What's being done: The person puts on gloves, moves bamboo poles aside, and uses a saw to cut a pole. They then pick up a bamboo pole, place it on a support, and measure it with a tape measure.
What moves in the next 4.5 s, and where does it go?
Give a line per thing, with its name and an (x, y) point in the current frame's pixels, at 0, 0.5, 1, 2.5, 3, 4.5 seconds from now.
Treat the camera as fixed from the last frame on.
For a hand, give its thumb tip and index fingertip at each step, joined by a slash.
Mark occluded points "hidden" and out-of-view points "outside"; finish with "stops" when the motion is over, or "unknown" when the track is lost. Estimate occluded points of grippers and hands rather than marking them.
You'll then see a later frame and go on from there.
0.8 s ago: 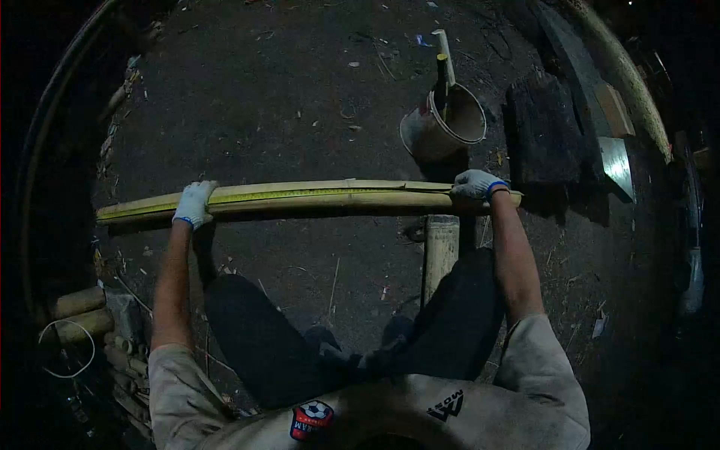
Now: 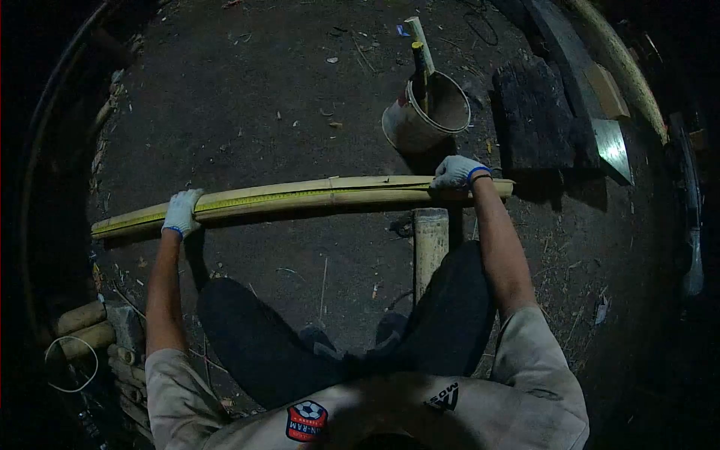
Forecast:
long bamboo pole: (309, 196) (304, 198) (297, 199) (283, 201) (282, 200) (299, 197)
yellow tape measure: (281, 197) (274, 197) (258, 200) (232, 205) (230, 204) (332, 194)
left hand: (196, 223)/(200, 191) (196, 224)/(200, 191) (196, 223)/(201, 192) (198, 223)/(201, 192) (201, 224)/(201, 191) (331, 204)/(326, 180)
right hand: (436, 187)/(443, 185) (426, 187)/(432, 184) (397, 190)/(408, 185) (339, 191)/(350, 182) (334, 190)/(347, 183) (347, 188)/(350, 183)

